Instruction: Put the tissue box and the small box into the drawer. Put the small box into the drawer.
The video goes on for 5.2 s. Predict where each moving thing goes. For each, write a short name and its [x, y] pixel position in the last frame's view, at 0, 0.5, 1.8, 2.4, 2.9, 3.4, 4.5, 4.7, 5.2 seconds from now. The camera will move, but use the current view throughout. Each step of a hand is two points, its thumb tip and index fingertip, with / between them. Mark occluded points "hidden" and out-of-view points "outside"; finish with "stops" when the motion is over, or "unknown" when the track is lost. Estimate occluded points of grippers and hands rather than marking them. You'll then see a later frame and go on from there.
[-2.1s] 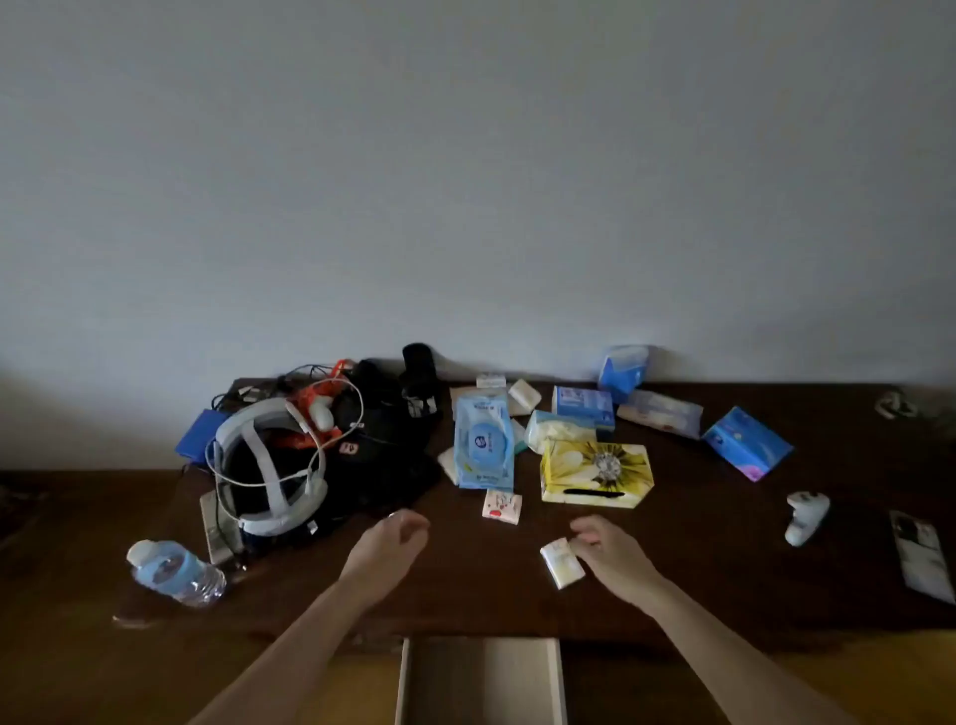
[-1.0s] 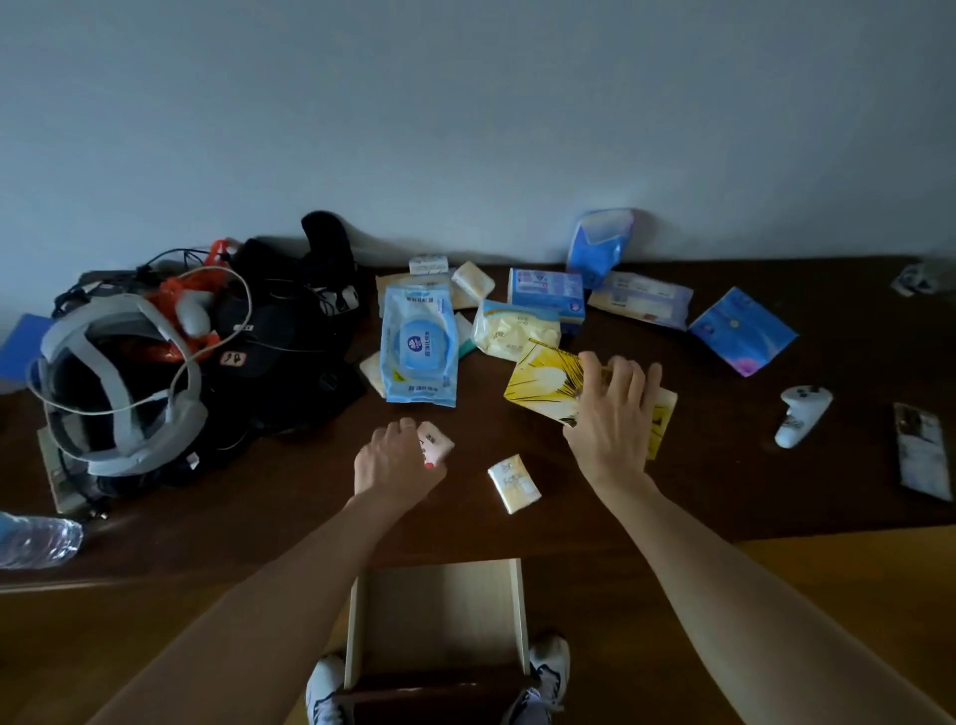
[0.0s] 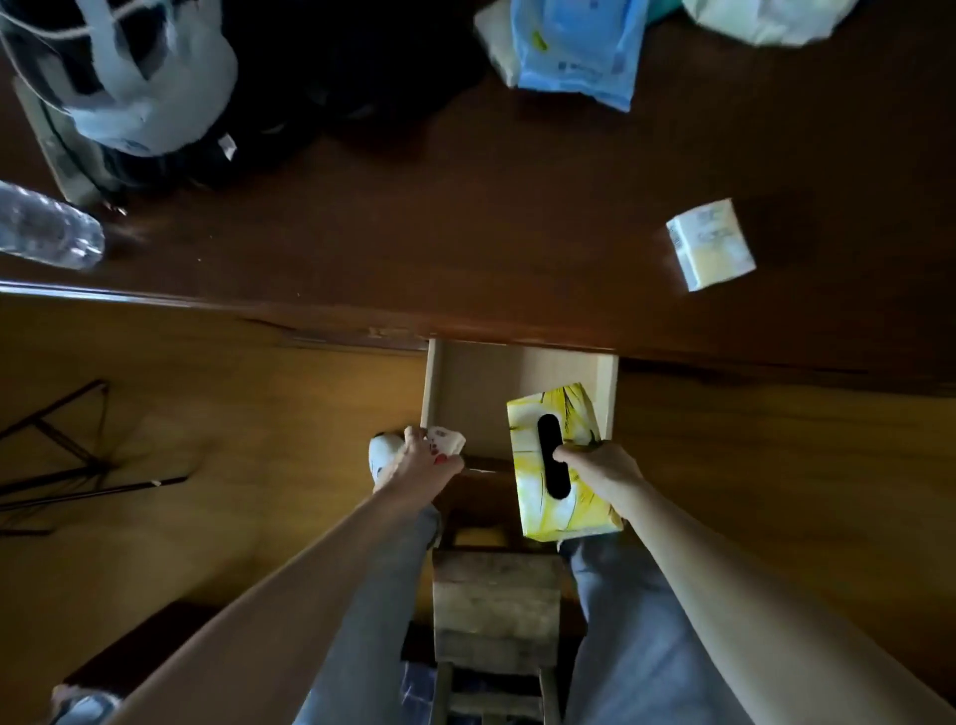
yellow floral tissue box: [559, 462] [519, 412] [483, 425] [456, 423] [460, 435] [458, 423] [461, 450] stops
small pink box with red print: [444, 442] [466, 398] [427, 428] [427, 430] [499, 421] [489, 450] hidden hidden hidden
small white and yellow box: [711, 244] [711, 244] [711, 244] [711, 244] [711, 244] [711, 244] [711, 244] [670, 231] [493, 208]
left hand: [458, 459]/[427, 441] [473, 409]/[450, 387] [435, 425]/[412, 417] [438, 426]/[414, 413] [477, 431]/[461, 404] [455, 439]/[453, 419] [521, 328]/[530, 306] [537, 272]/[542, 212] [505, 211]/[504, 177]
right hand: [551, 454]/[573, 471] [516, 401]/[533, 420] [481, 423]/[501, 418] [457, 426]/[476, 424] [507, 406]/[515, 394] [504, 432]/[502, 423] [683, 337]/[690, 312] [659, 256]/[701, 197] [575, 145]/[558, 133]

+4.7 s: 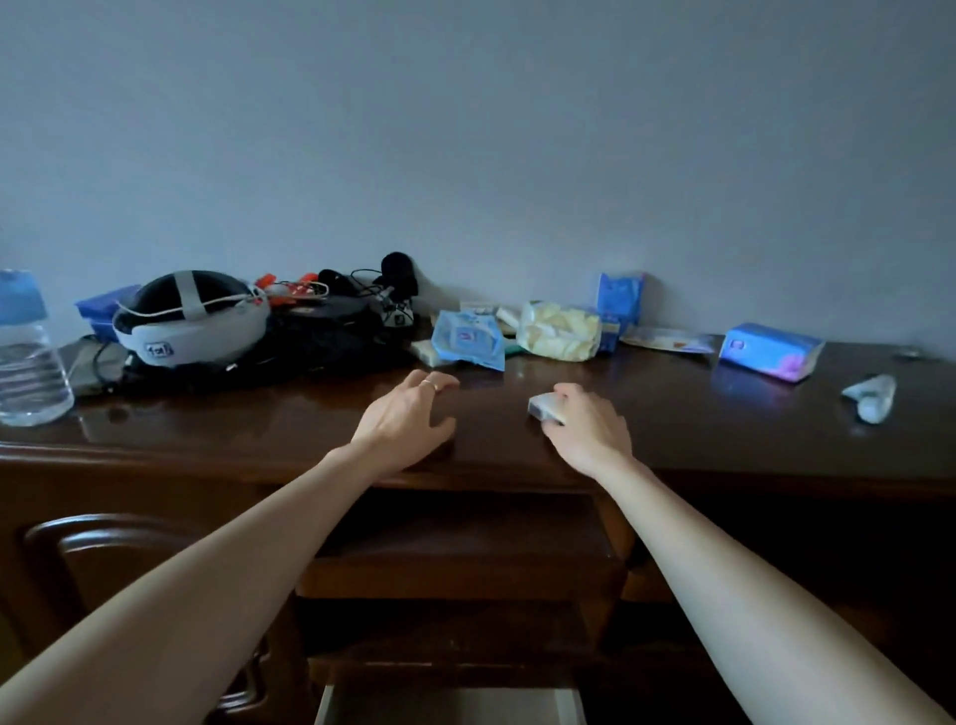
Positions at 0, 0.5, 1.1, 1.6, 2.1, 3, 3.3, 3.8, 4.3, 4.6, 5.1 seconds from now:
small white and yellow box: [547, 407] [420, 392] [388, 382] [404, 599] outside outside outside outside outside hidden hidden
small cream box: [427, 353] [427, 353] [433, 375] [494, 606] outside outside outside outside outside hidden hidden
left hand: [454, 422]/[455, 379] [429, 396]/[428, 380] [399, 389]/[390, 366] [422, 602]/[400, 553] outside outside outside outside [436, 678]/[432, 668] [436, 421]/[439, 424] [411, 389]/[409, 389]
right hand: [544, 418]/[557, 383] [473, 374]/[462, 378] [433, 386]/[444, 377] [498, 627]/[503, 569] outside outside outside outside outside [489, 507]/[478, 514] [459, 370]/[458, 365]

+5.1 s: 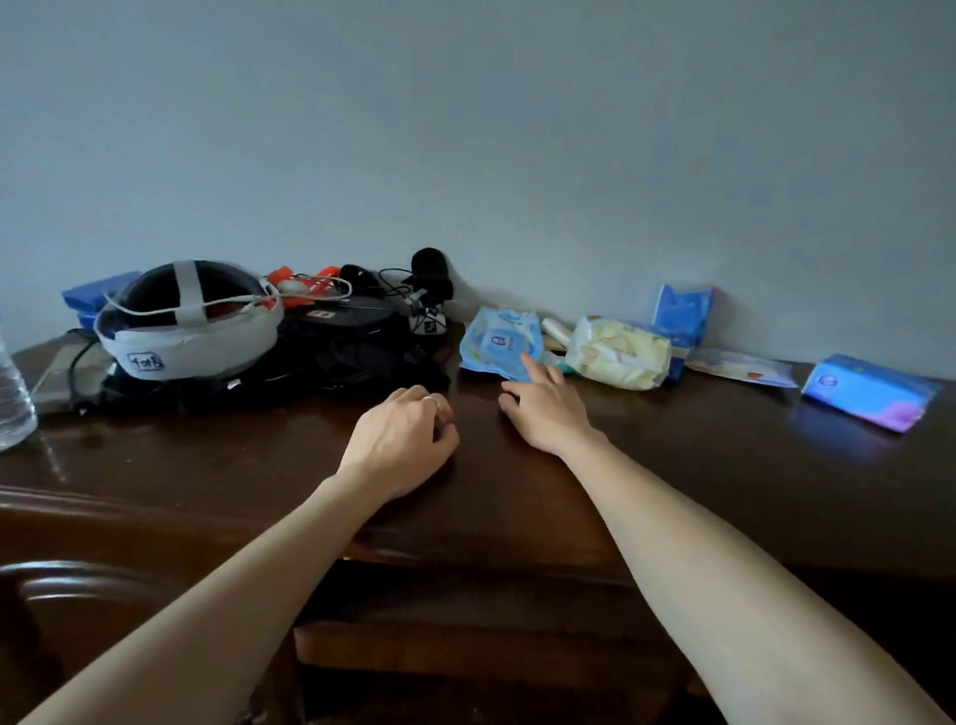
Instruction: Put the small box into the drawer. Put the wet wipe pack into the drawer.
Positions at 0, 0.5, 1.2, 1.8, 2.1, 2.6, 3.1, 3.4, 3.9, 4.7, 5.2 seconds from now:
light blue wet wipe pack: [502, 342] [502, 436] [455, 428] [453, 420] [442, 417] [441, 413] [445, 429] [463, 427] [435, 412] [446, 432] [493, 483]
white and teal wipe pack: [556, 362] [556, 362] hidden hidden [607, 461] [692, 543] [658, 548] [650, 526] [556, 412] [574, 352] [510, 474]
beige and orange wipe pack: hidden [504, 334] [504, 334] [506, 335] [538, 387] [562, 409] [562, 409] [562, 409] [562, 409] [559, 352] [501, 495]
pale yellow soft tissue pack: [618, 353] [618, 353] [618, 353] [618, 353] [650, 371] [645, 382] stops
left hand: [450, 424]/[446, 423] [486, 391]/[441, 380] [416, 403]/[428, 400] [420, 398]/[427, 395] [407, 389]/[419, 388] [410, 394]/[419, 392] [411, 409]/[421, 406] [426, 407]/[435, 406] [395, 393]/[407, 391] [399, 406]/[427, 401] [494, 440]/[488, 453]
right hand: [503, 397]/[500, 387] [546, 509]/[528, 522] [497, 355]/[507, 342] [507, 358]/[512, 353] [538, 349]/[543, 346] [567, 385]/[576, 362] [595, 478]/[670, 445] [605, 515]/[603, 434] [575, 420]/[559, 405] [584, 362]/[584, 333] [548, 495]/[490, 464]

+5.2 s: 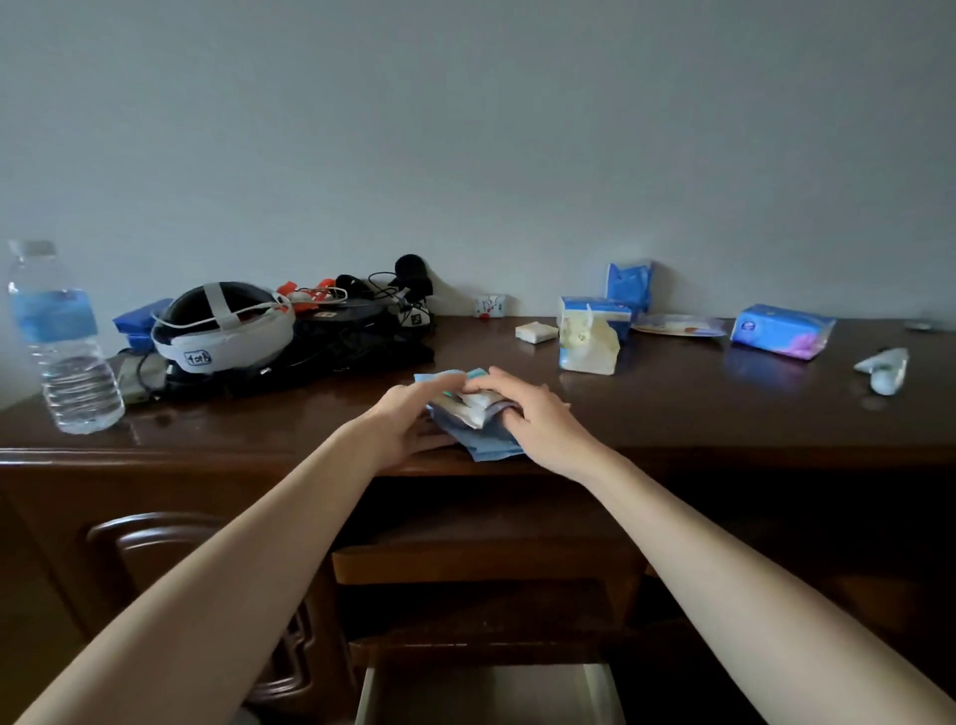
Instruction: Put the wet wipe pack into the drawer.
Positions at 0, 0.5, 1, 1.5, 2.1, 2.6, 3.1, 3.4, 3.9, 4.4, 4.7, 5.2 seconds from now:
light blue wet wipe pack: [474, 423] [495, 504] outside outside outside outside outside outside outside outside outside outside
white and teal wipe pack: [478, 401] [520, 531] outside outside outside outside outside outside outside outside outside outside
beige and orange wipe pack: [472, 413] [553, 531] outside outside outside outside outside outside outside outside outside outside
left hand: [463, 376]/[463, 392] [503, 557]/[483, 504] outside outside outside outside outside outside outside outside outside outside
right hand: [507, 412]/[462, 392] [559, 524]/[611, 474] outside/[556, 711] outside outside outside outside outside outside outside outside outside

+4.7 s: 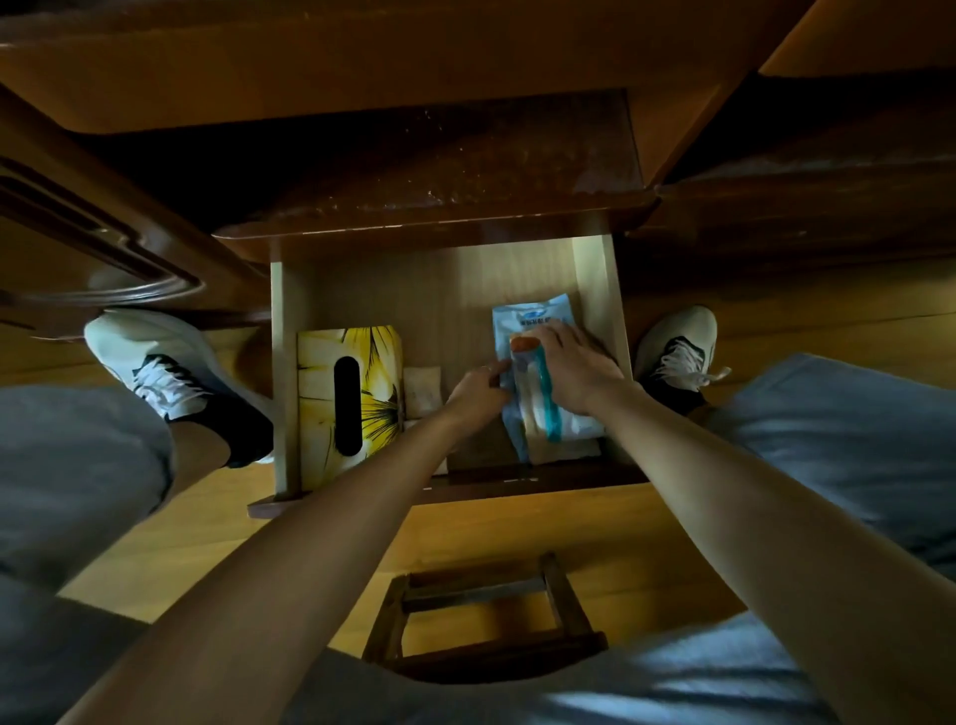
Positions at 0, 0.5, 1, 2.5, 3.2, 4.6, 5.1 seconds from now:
small white and yellow box: [427, 450] [427, 450] [427, 450] [427, 450] [444, 300] [321, 300] [324, 301]
white and teal wipe pack: [568, 393] [564, 392] [559, 385] [546, 398] [546, 398] hidden hidden
left hand: [509, 396]/[512, 364] [507, 397]/[511, 363] [405, 361]/[422, 344] [328, 385]/[333, 367] stops
right hand: [554, 383]/[538, 327] [552, 367]/[540, 324] [507, 403]/[503, 371] [408, 314]/[423, 331] [432, 312]/[458, 307] [331, 301]/[349, 272] [351, 299]/[358, 307]

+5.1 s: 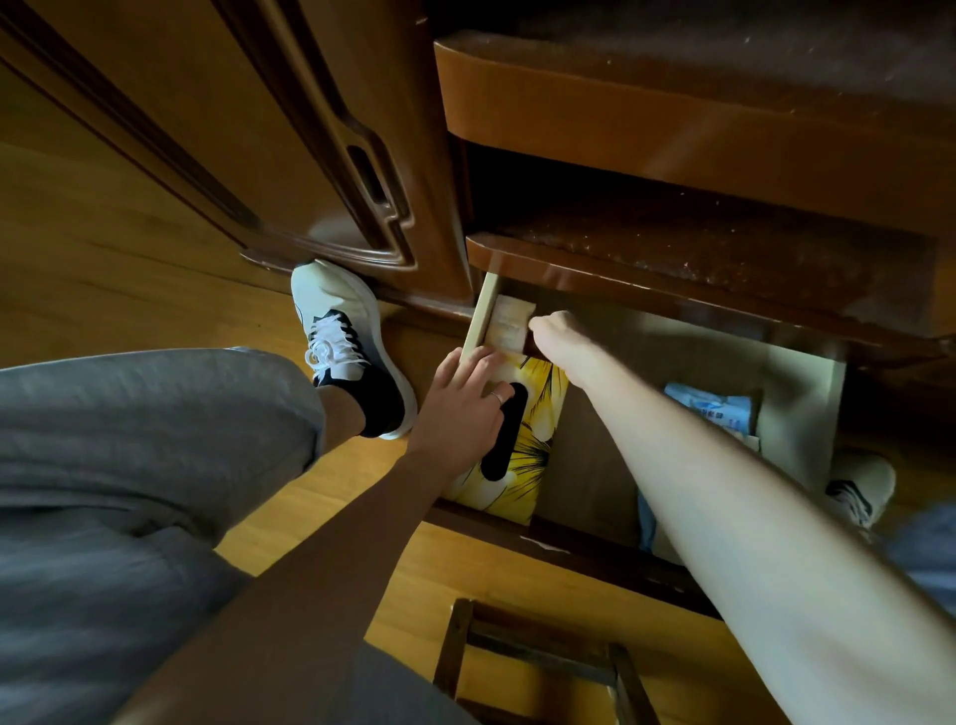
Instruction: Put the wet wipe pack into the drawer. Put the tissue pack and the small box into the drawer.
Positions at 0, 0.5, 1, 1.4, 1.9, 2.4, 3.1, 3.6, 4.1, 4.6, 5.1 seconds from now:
light blue wet wipe pack: [702, 429] [713, 504] [721, 515] [694, 454] [664, 515] [664, 513] [654, 505] [677, 544] hidden hidden hidden
white and teal wipe pack: hidden [724, 508] [728, 505] [681, 457] [641, 516] [654, 520] [675, 529] [702, 573] hidden hidden hidden
beige and orange wipe pack: hidden [702, 517] [705, 515] [654, 463] [623, 516] [636, 519] [645, 520] [667, 559] hidden hidden hidden
left hand: [495, 402]/[503, 393] [491, 407]/[504, 376] [528, 422]/[548, 390] [600, 428]/[622, 397] [624, 493]/[621, 460] [607, 490]/[594, 457] [605, 486]/[613, 468] [697, 419]/[711, 390] unknown
right hand: [537, 327]/[534, 333] [684, 463]/[705, 395] [690, 472]/[713, 422] [676, 406]/[713, 409] [641, 508]/[652, 452] [639, 509]/[645, 464] [675, 528]/[675, 480] [725, 468]/[721, 430] unknown

